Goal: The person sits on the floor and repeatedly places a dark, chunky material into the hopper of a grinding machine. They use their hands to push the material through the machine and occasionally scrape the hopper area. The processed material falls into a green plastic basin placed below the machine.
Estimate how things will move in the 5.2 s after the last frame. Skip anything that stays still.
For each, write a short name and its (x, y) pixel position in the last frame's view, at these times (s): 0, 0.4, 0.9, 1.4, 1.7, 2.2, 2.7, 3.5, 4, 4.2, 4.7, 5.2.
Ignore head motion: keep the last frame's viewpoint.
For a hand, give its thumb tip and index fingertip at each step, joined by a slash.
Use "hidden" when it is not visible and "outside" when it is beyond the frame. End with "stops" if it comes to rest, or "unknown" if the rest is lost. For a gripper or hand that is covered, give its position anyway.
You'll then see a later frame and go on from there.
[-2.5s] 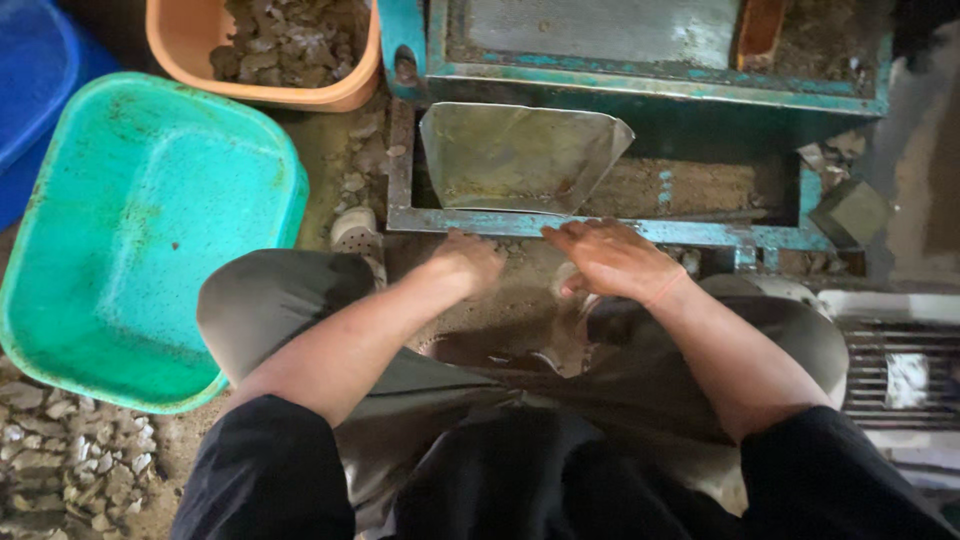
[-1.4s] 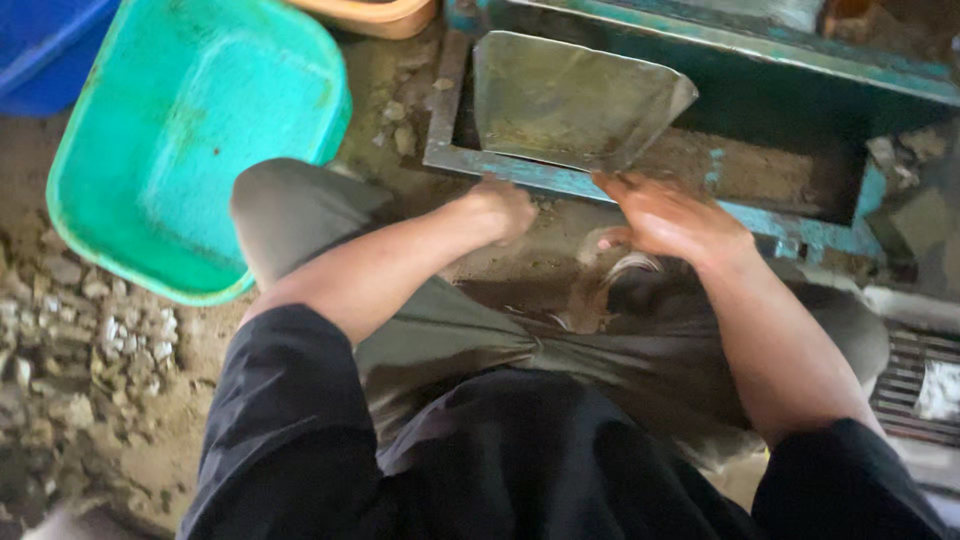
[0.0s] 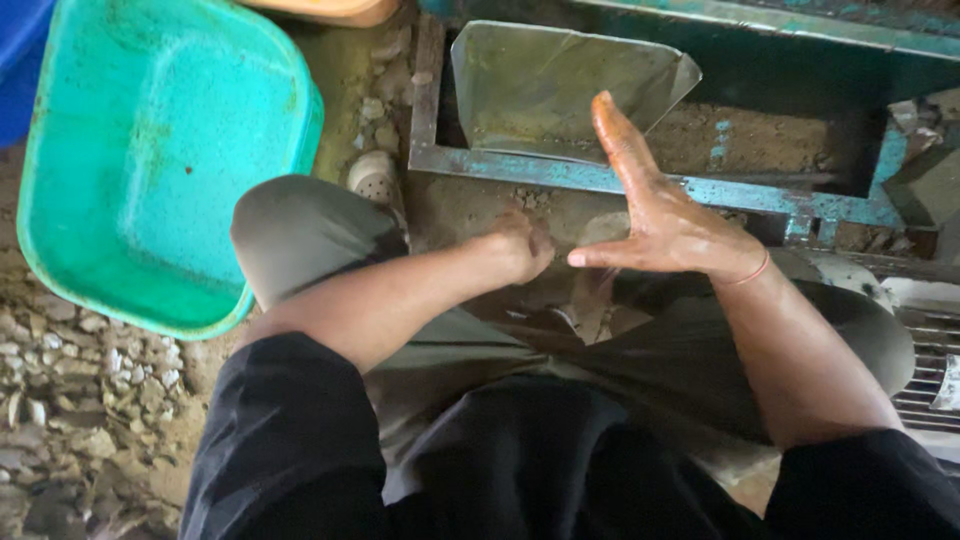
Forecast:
left hand: (546, 241)/(538, 244) (518, 258)/(523, 254) (508, 266)/(518, 257) (517, 295)/(565, 236) (518, 276)/(574, 230) (515, 250)/(526, 242) (518, 247)/(531, 235) (513, 245)/(523, 233) (510, 253)/(519, 237) (514, 251)/(523, 231) (507, 244)/(520, 234) (507, 248)/(515, 238)
right hand: (575, 264)/(598, 108) (612, 274)/(599, 190) (634, 317)/(579, 181) (657, 224)/(615, 159) (646, 221)/(640, 177) (630, 247)/(617, 181) (621, 242)/(609, 175) (610, 243)/(595, 180) stops

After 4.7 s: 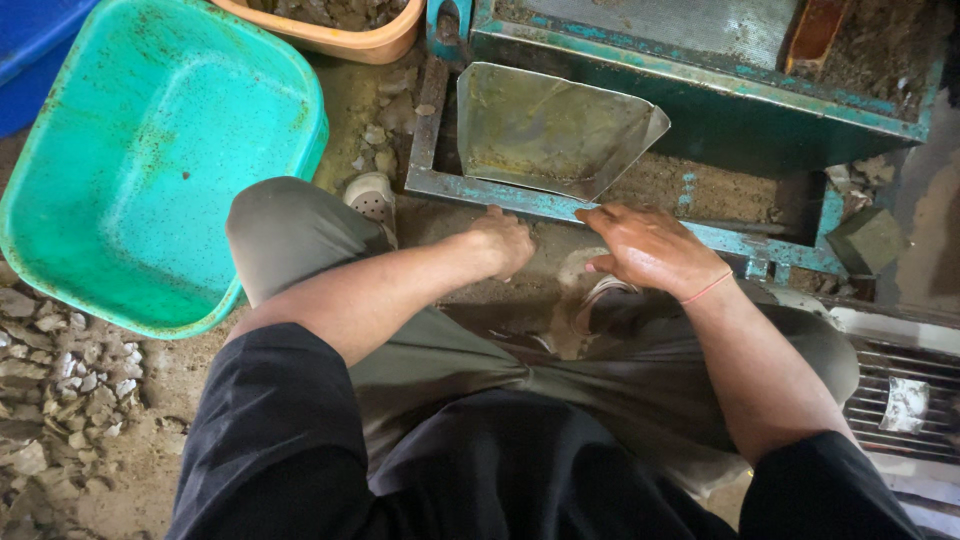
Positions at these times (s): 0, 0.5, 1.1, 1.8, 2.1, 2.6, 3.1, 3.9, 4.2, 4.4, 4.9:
brown wooden scraper block: (814, 33) (814, 33) (814, 33) (814, 33) (814, 33) (814, 33) (814, 33) (814, 33) outside outside outside
left hand: (495, 268)/(507, 260) (495, 272)/(502, 263) (498, 276)/(504, 260) (506, 274)/(517, 254) (504, 278)/(506, 261) (503, 278)/(510, 262) (519, 278)/(532, 250) (545, 208)/(565, 193) (531, 208)/(539, 201) (521, 211)/(541, 193) (502, 238)/(538, 203)
right hand: (589, 269)/(581, 210) (589, 269)/(581, 210) (587, 269)/(580, 209) (589, 268)/(579, 211) (591, 267)/(580, 208) (592, 271)/(581, 213) (617, 269)/(607, 210) (822, 40)/(866, 48) (801, 30)/(866, 33) (800, 6)/(837, 35) outside

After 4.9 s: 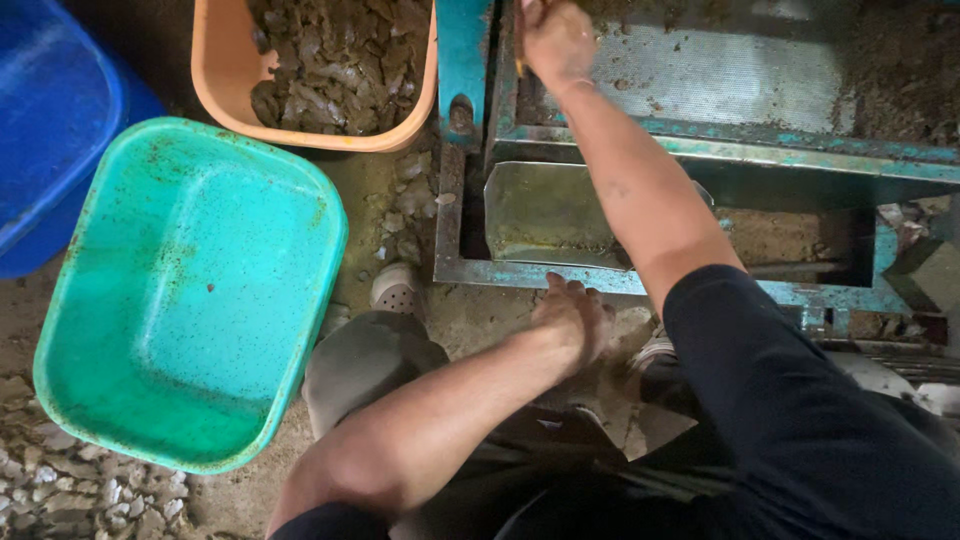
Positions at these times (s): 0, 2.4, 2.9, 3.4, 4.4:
brown wooden scraper block: (521, 37) hidden (666, 53) (588, 77) (843, 96)
left hand: (567, 358)/(598, 312) (633, 329)/(613, 313) (600, 340)/(601, 319) (590, 351)/(602, 331) (569, 325)/(566, 301)

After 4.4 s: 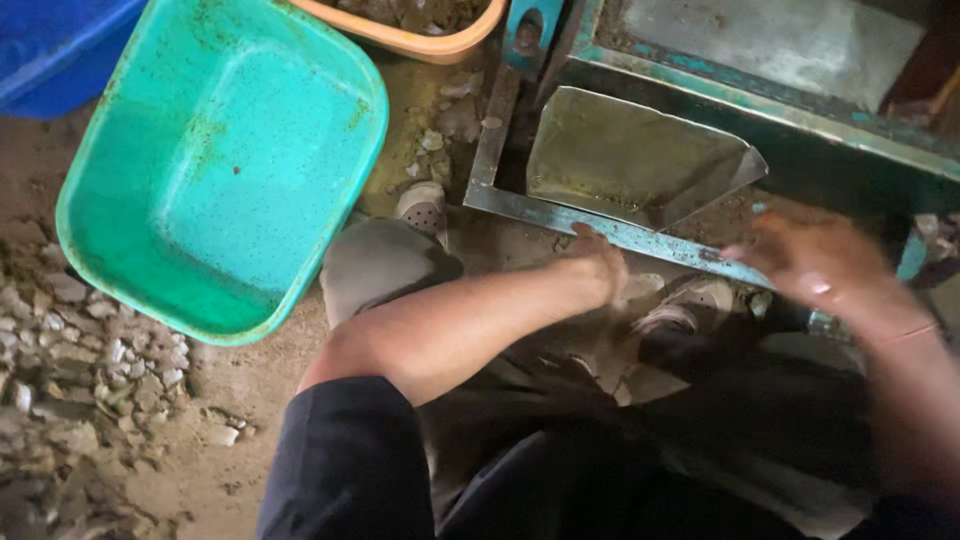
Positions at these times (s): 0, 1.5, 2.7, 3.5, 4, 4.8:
left hand: (597, 278)/(596, 256) (581, 283)/(599, 262) (582, 297)/(600, 260) (581, 293)/(600, 261) (575, 290)/(602, 257) (599, 288)/(636, 247)
right hand: (734, 255)/(759, 229) (633, 355)/(638, 324) (630, 357)/(632, 319) (627, 353)/(626, 319) (626, 354)/(632, 318) (623, 310)/(622, 301)

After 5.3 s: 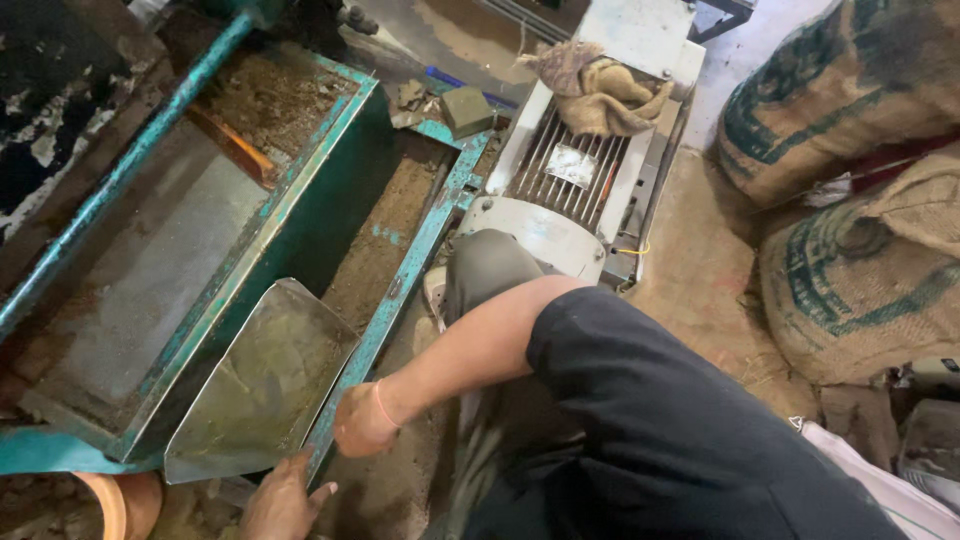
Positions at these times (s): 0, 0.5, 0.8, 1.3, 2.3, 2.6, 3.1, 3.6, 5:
left hand: (332, 489)/(306, 444) (342, 484)/(311, 439) (344, 483)/(313, 439) (339, 487)/(309, 446) (338, 495)/(306, 451) (334, 496)/(303, 450) (325, 496)/(295, 450) (329, 510)/(297, 479) (354, 509)/(352, 500)
right hand: (387, 447)/(371, 437) (395, 447)/(376, 433) (396, 444)/(373, 432) (395, 441)/(375, 426) (389, 441)/(381, 432) (390, 453)/(377, 442) (385, 457)/(374, 449) (398, 443)/(396, 431) (394, 506)/(368, 499)

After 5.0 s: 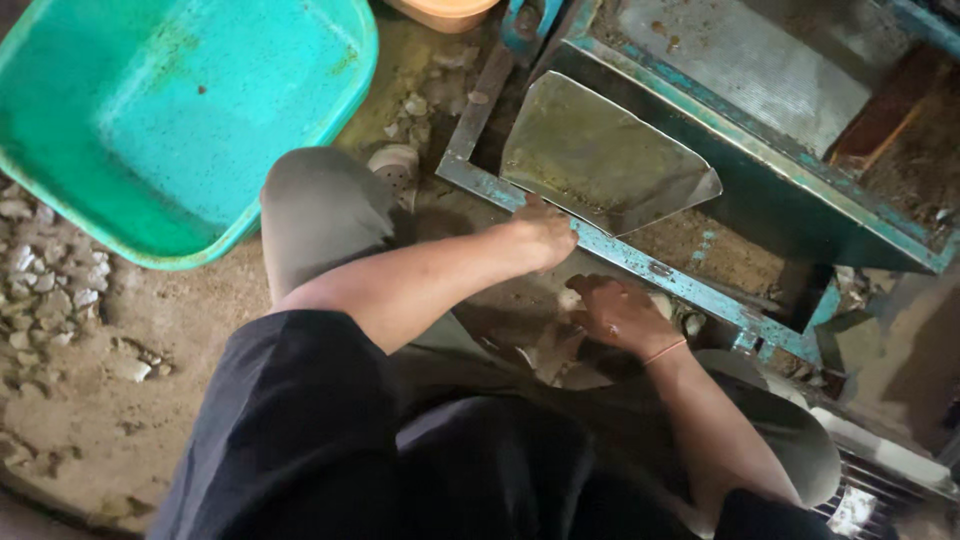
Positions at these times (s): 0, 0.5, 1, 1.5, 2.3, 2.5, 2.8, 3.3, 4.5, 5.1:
left hand: (546, 260)/(551, 255) (546, 260)/(562, 248) (547, 255)/(564, 240) stops
right hand: (572, 318)/(569, 285) (571, 318)/(572, 297) (571, 316)/(568, 287) (563, 318)/(566, 285) (563, 318)/(565, 285) (563, 318)/(579, 301) (564, 317)/(567, 287) (569, 317)/(565, 285) (564, 316)/(574, 293) (564, 317)/(563, 287)

